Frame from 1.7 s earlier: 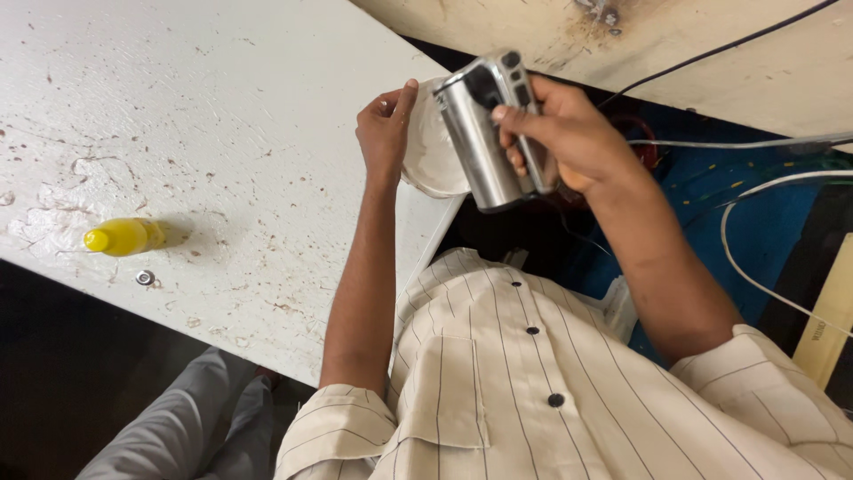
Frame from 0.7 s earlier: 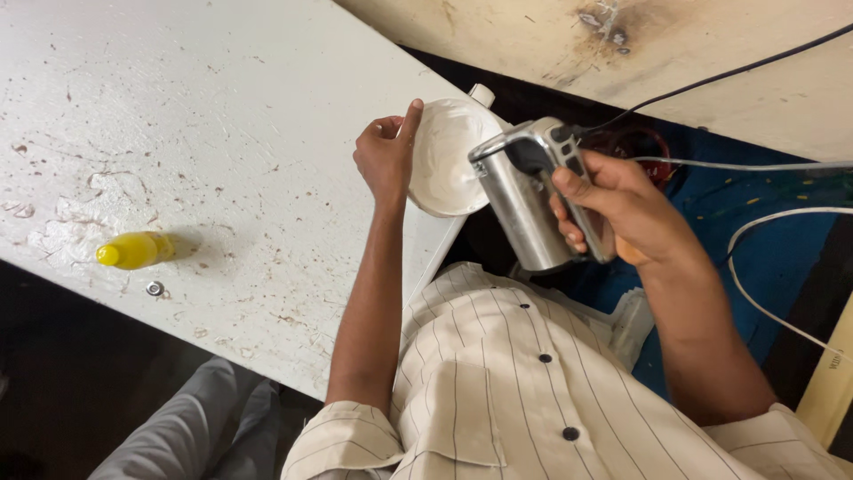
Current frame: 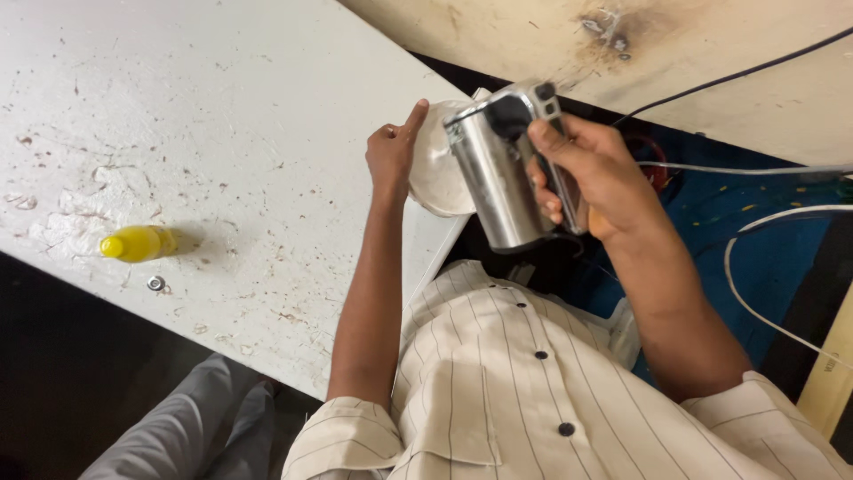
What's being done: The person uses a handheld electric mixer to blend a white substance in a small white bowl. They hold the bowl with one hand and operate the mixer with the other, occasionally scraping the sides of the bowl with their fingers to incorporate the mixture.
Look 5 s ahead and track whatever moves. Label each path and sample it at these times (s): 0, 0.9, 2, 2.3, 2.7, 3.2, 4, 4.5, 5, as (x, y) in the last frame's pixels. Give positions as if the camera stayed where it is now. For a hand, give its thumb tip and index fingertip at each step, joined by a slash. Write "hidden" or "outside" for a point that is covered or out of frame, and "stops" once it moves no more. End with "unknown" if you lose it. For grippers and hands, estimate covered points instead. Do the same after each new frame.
stainless steel electric hand mixer: (510, 165) (531, 193) (500, 150) (485, 164) (499, 187) (543, 178) (519, 176) (516, 208) (535, 168)
left hand: (425, 107)/(412, 144) (418, 107)/(412, 146) (416, 114)/(407, 156) (417, 112)/(406, 155) (416, 114)/(411, 149) (414, 114)/(407, 155) stops
right hand: (532, 128)/(525, 153) (549, 172)/(551, 192) (515, 118)/(509, 140) (501, 128)/(499, 150) (515, 161)/(523, 184) (569, 141)/(562, 164) (536, 140)/(534, 160) (530, 192)/(535, 208) (572, 126)/(561, 148)

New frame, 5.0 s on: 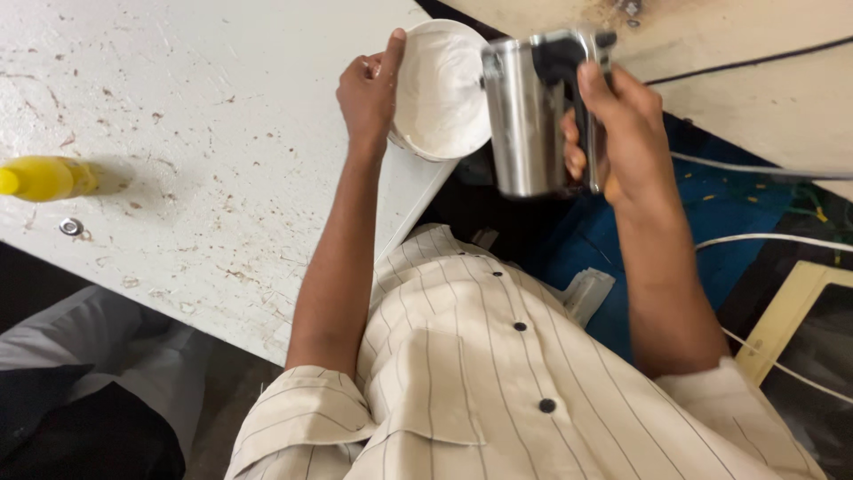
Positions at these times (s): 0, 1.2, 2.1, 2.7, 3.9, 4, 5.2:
stainless steel electric hand mixer: (540, 113) (504, 116) (522, 161) (527, 109) (512, 137) stops
left hand: (400, 42)/(393, 74) (404, 41)/(391, 80) (407, 43)/(397, 75) (402, 47)/(392, 83) (398, 44)/(387, 92) (398, 45)/(385, 95) (313, 110)/(264, 88)
right hand: (589, 67)/(570, 94) (550, 68)/(538, 98) (551, 136)/(544, 156) (575, 59)/(550, 91) (525, 98)/(523, 135) (531, 99)/(526, 134) (542, 87)/(538, 124)

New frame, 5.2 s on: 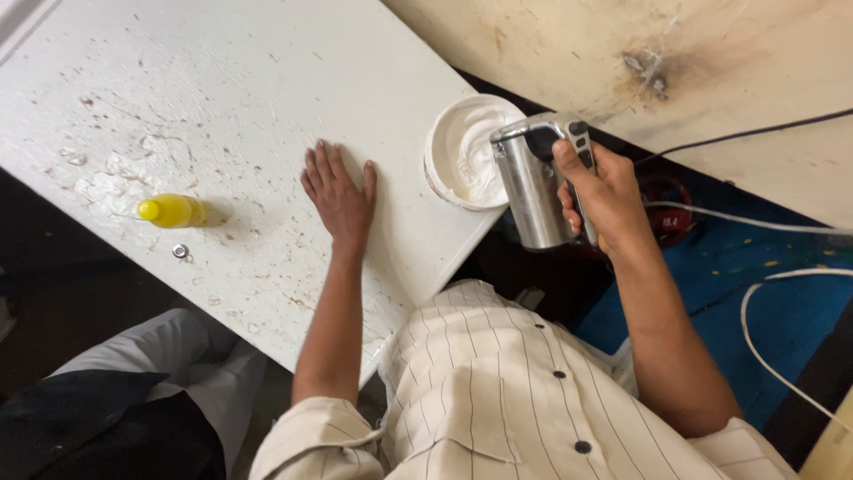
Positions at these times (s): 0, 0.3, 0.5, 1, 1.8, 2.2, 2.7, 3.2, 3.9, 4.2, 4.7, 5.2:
stainless steel electric hand mixer: (540, 180) (543, 178) (546, 176) (546, 181) (555, 175) (556, 172) (547, 164) (502, 149) (507, 173) (509, 171) (510, 170) (510, 163)
left hand: (369, 161)/(333, 143) (359, 153)/(331, 137) (360, 153)/(328, 136) (410, 79)/(356, 34) (376, 85)/(303, 46) (397, 85)/(331, 44) (441, 137)/(423, 156) (445, 145)/(432, 150) (256, 105)/(230, 112) (195, 98)/(181, 115) (418, 128)/(406, 124) (447, 143)/(426, 147)
right hand: (560, 139)/(559, 171) (559, 141)/(559, 171) (562, 140)/(559, 171) (561, 146)/(555, 170) (571, 135)/(570, 164) (571, 138)/(566, 162) (574, 121)/(572, 148) (525, 104)/(525, 130) (526, 131)/(530, 152) (521, 138)/(528, 159) (521, 131)/(527, 157) (518, 121)/(523, 142)

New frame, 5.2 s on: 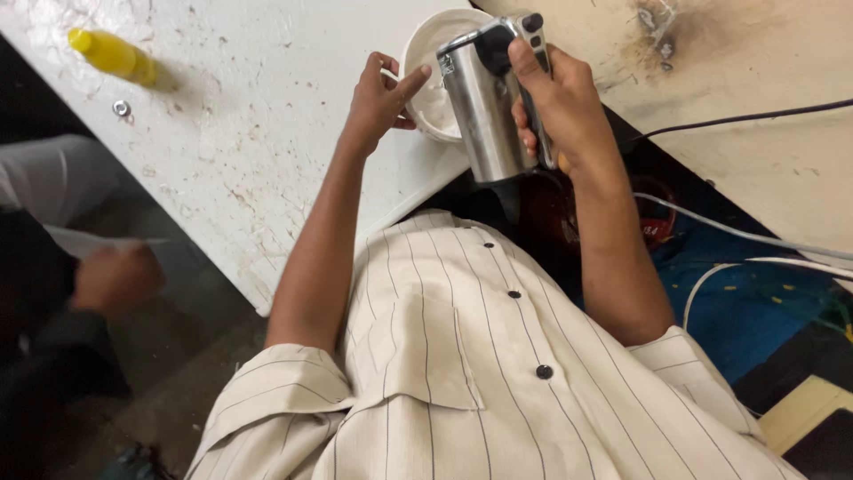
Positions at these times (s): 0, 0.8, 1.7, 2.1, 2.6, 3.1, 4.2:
stainless steel electric hand mixer: (493, 100) (489, 83) (509, 84) (503, 84) (511, 80) (503, 86) (502, 84)
small white bowl: (449, 75) (436, 91) (453, 87) stops
left hand: (423, 72)/(397, 73) (419, 114)/(405, 131) (440, 90)/(424, 105) (440, 90)/(426, 107) (338, 100)/(316, 105) (344, 72)/(317, 70) (393, 135)/(350, 107)
right hand: (517, 48)/(511, 82) (475, 45)/(499, 69) (503, 40)/(521, 51) (494, 46)/(517, 55) (504, 39)/(525, 47) (499, 52)/(519, 62) (489, 54)/(514, 62)

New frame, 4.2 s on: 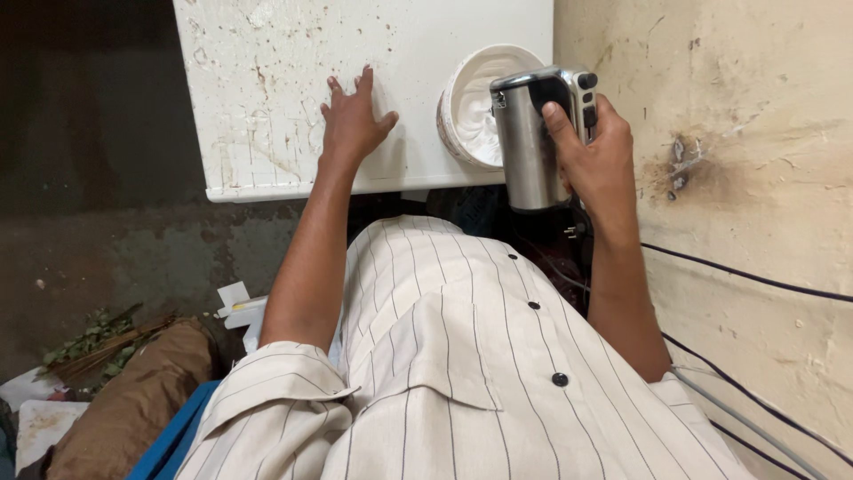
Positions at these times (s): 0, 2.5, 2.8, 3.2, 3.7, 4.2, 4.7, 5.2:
stainless steel electric hand mixer: (540, 137) (531, 157) (546, 145) (564, 142) (562, 136) (572, 135) (577, 134) (582, 137)
sheet of parchment paper with white cream: hidden hidden (404, 77) (387, 62) (385, 51) (473, 74) (482, 53) (468, 48)
right hand: (545, 106)/(558, 123) (541, 119)/(531, 115) (567, 106)/(557, 111) (592, 104)/(585, 107) (632, 91)/(601, 123) (634, 108)/(602, 118) (635, 113)/(602, 118) (637, 116)/(607, 123)

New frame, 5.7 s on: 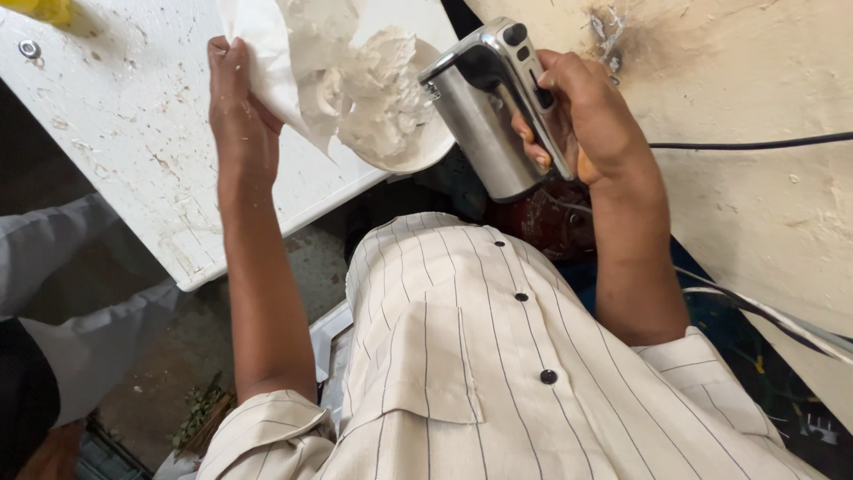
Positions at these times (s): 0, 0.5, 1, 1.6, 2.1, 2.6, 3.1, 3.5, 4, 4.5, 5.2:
stainless steel electric hand mixer: (494, 111) (502, 106) (522, 105) (527, 112) (529, 108) (520, 106) (503, 101) (498, 102) (500, 96) (501, 102) (527, 114)
sheet of parchment paper with white cream: (291, 64) (346, 73) (354, 49) (283, 16) (325, 18) (240, 54) (232, 59) (226, 74) stops
left hand: (237, 46)/(249, 43) (310, 49)/(317, 45) (338, 44)/(330, 26) (270, 58)/(266, 8) (268, 27)/outside (169, 83)/(192, 54) (269, 97)/(262, 95) (296, 16)/(335, 34) (339, 31)/(335, 31) (334, 45)/(330, 45) (254, 94)/(217, 68)
right hand: (546, 69)/(511, 87) (557, 70)/(520, 82) (574, 69)/(535, 76) (577, 66)/(547, 90) (573, 72)/(550, 97) (568, 56)/(545, 87) (554, 54)/(518, 67) (550, 55)/(517, 69) (553, 51)/(524, 67) (553, 60)/(519, 72) (577, 74)/(540, 84)

